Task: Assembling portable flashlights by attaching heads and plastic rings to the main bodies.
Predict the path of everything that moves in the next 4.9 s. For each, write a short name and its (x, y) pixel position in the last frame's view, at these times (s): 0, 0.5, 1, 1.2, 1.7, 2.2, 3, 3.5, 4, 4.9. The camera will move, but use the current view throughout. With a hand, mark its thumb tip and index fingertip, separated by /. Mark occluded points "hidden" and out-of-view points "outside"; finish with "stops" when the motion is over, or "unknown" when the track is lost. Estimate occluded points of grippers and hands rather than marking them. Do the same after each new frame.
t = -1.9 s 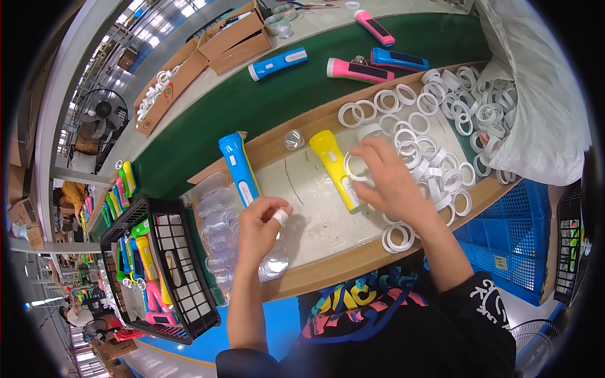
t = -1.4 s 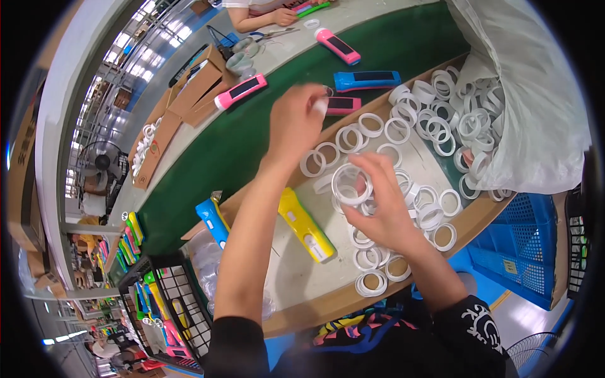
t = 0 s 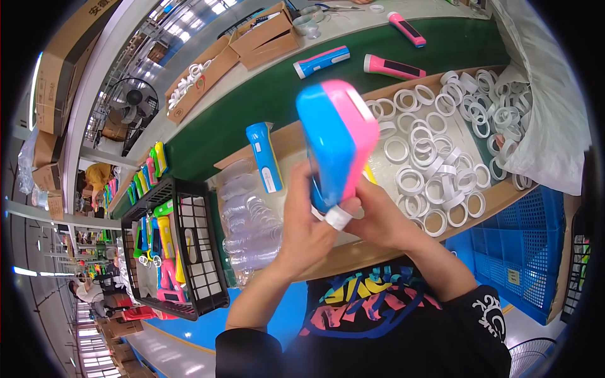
blue and pink flashlight: (336, 146) (274, 212) (307, 221) (304, 238) (317, 229) (327, 217) (341, 224) (355, 239) (368, 252) (364, 246)
white plastic ring: hidden (338, 223) (362, 192) (345, 207) (357, 200) (358, 193) (359, 184) (355, 193) (378, 205) (373, 202)
clear plastic lens: hidden hidden hidden hidden hidden hidden (360, 179) hidden hidden (374, 198)
left hand: (357, 198)/(331, 166) (318, 232)/(297, 195) (283, 275)/(254, 217) (295, 273)/(285, 235) (308, 254)/(301, 221) (308, 257)/(313, 222) (314, 238)/(341, 229) (365, 274)/(362, 243) (366, 289)/(379, 260) (359, 282)/(382, 261)
right hand: (336, 221)/(330, 170) (332, 244)/(329, 186) (349, 190)/(336, 190) (341, 218)/(323, 210) (345, 196)/(328, 179) (344, 192)/(332, 191) (375, 163)/(344, 160) (363, 186)/(355, 173) (401, 202)/(387, 199) (381, 196)/(359, 186)

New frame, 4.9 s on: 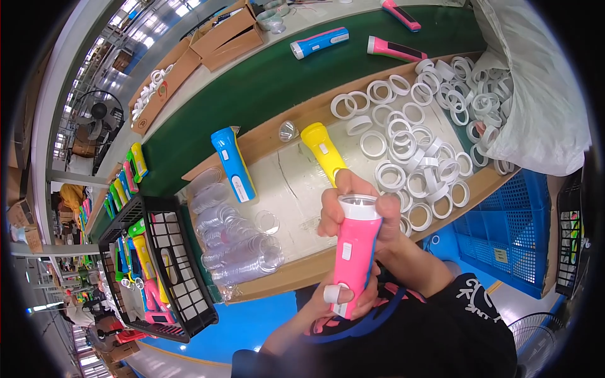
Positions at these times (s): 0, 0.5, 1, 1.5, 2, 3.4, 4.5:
blue and pink flashlight: (354, 255) (330, 223) (347, 234) (370, 259) (343, 226) (255, 105) (255, 105)
blue and yellow flashlight: (233, 165) (233, 165) (233, 165) (233, 165) (233, 165) (233, 165) (265, 232)
white plastic ring: (359, 206) (333, 177) (346, 191) (375, 208) (346, 188) (254, 85) (254, 85)
white plastic ring: (372, 144) (372, 144) (372, 144) (372, 144) (372, 144) (321, 181) (330, 184)
clear plastic lens: (359, 200) (336, 172) (350, 186) (350, 184) (349, 182) hidden hidden
left hand: (352, 288)/(372, 262) (316, 236)/(337, 223) (360, 269)/(352, 240) (346, 302)/(385, 267) (347, 258)/(345, 232) (273, 203)/(269, 195) (266, 287)/(242, 224)
right hand: (367, 198)/(341, 188) (357, 163)/(338, 163) (350, 187)/(338, 170) (404, 202)/(381, 205) (359, 172)/(342, 167) (326, 197)/(318, 161) (336, 207)/(328, 155)

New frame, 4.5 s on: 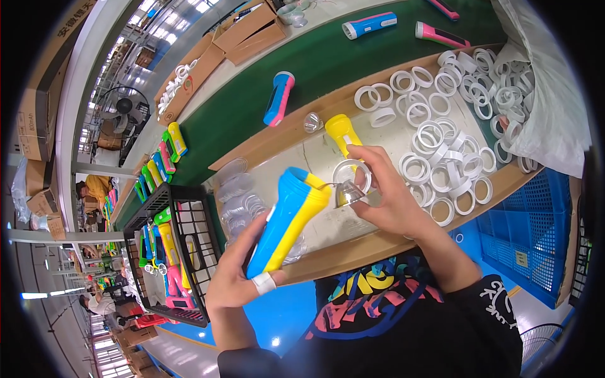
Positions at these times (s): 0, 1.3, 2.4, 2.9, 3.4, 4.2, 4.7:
blue and yellow flashlight: (285, 222) (349, 217) (347, 266) (338, 220) (349, 226) (359, 217) (379, 255)
white plastic ring: (352, 178) hidden hidden (367, 196) (376, 192) (359, 175) (398, 206)
clear plastic lens: (352, 178) hidden hidden hidden (381, 188) (365, 171) (398, 200)
left hand: (284, 276)/(265, 214) (319, 262)/(341, 228) (333, 283)/(350, 251) (326, 255)/(330, 211) (331, 250)/(342, 214) (365, 241)/(345, 211) (366, 298)/(395, 259)
right hand: (357, 200)/(350, 149) (380, 191)/(356, 182) (381, 276)/(374, 261) (368, 174)/(345, 180) (384, 176)/(352, 165) (372, 165)/(360, 157) (424, 199)/(399, 197)

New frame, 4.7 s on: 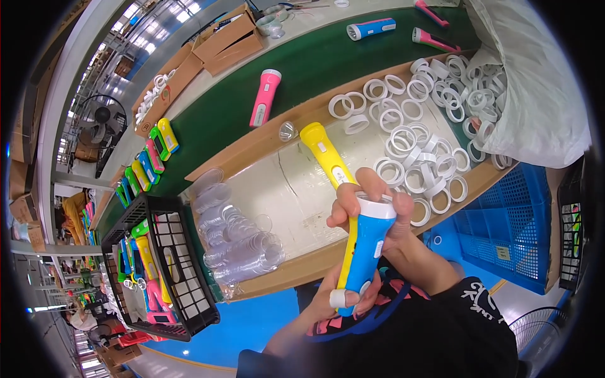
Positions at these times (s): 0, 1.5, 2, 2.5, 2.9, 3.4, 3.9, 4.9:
blue and yellow flashlight: (362, 253) (256, 66) stops
blue and yellow flashlight: (167, 135) (167, 135) (167, 135) (181, 121) (195, 101) (277, 185) (243, 194) (300, 253)
white plastic ring: (376, 207) (234, 72) stops
white plastic ring: (356, 125) (316, 165) (317, 163) (328, 152) (334, 142) (330, 150) (321, 164) (349, 217)
clear plastic lens: hidden (267, 209) (318, 164) (327, 158) (334, 144) (330, 149) (322, 164) hidden
left hand: (352, 299)/(376, 260) (258, 207)/(257, 204) (246, 124)/(244, 118) (192, 141)/(185, 134) (172, 137)/(178, 130) (235, 251)/(243, 240) (197, 236)/(205, 225) (282, 279)/(274, 243)
right hand: (402, 197)/(377, 198) (327, 183)/(322, 160) (326, 186)/(316, 144) (329, 183)/(322, 140) (331, 166)/(336, 121) (325, 174)/(332, 122) (325, 191)/(321, 144) (349, 244)/(317, 198)

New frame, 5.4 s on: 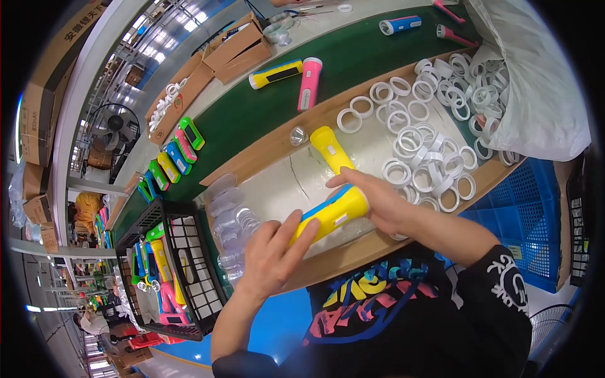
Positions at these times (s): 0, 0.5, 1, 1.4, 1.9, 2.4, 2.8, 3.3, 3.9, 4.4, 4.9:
blue and yellow flashlight: (326, 216) (325, 217) (333, 212) (359, 233) (368, 243) (352, 228) (285, 176) (288, 67) stops
green and yellow flashlight: (191, 133) (191, 133) (191, 133) (191, 133) (191, 133) (191, 133) (191, 133) (191, 133) (191, 133) (207, 116) (209, 124)
white plastic ring: (364, 197) (357, 186) (348, 172) (364, 187) (375, 201) (356, 180) (287, 136) (262, 69) stops
white plastic ring: (349, 121) (349, 121) (349, 121) (349, 121) (349, 121) (349, 121) (349, 121) (343, 128) (282, 183) (293, 169) (311, 176)
clear plastic lens: hidden hidden (348, 167) (367, 181) (377, 194) hidden hidden hidden hidden hidden hidden
clear plastic lens: hidden hidden hidden hidden hidden hidden hidden hidden (258, 189) (298, 171) (313, 179)
left hand: (296, 249)/(308, 222) (312, 249)/(306, 214) (324, 240)/(325, 217) (371, 266)/(365, 243) (368, 269)/(366, 250) (340, 249)/(362, 231) (279, 184)/(289, 186) (242, 203)/(236, 190) (251, 192)/(255, 186) (224, 127)/(214, 117) (200, 147)/(203, 138)
right hand: (346, 172)/(329, 184) (346, 174)/(329, 171) (356, 151)/(335, 159) (366, 188)/(361, 180) (387, 202)/(381, 192) (373, 167)/(352, 170) (365, 154)/(362, 138) (352, 140)/(355, 131) (298, 202)/(282, 164) (304, 192)/(293, 156) (316, 201)/(314, 157)

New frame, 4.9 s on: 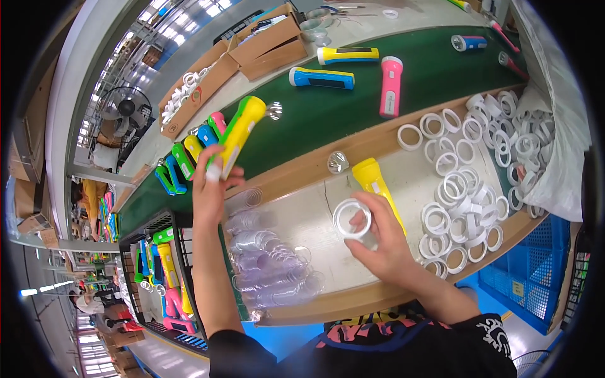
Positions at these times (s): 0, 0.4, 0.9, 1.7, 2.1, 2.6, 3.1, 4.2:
green and yellow flashlight: (233, 135) (314, 263) (328, 318) (347, 368) (360, 316) (367, 291) (385, 325) (367, 336)
white plastic ring: (352, 218) (368, 208) (387, 265) (392, 272) (395, 275) (380, 239) (395, 279) (389, 284)
clear plastic lens: (352, 218) (365, 204) (381, 254) hidden hidden (376, 225) hidden (395, 264)
left hand: (221, 159)/(225, 148) (269, 308)/(287, 299) (278, 319)/(284, 282) (328, 351)/(336, 320) (331, 312)/(329, 280) (331, 289)/(345, 265) (381, 327)/(379, 295) (380, 347)/(406, 320)
right hand: (351, 242)/(357, 195) (357, 226)/(371, 175) (386, 274)/(377, 232) (382, 361)/(366, 323) (390, 247)/(362, 241) (403, 212)/(371, 210) (404, 262)/(393, 253) (421, 266)/(398, 260)

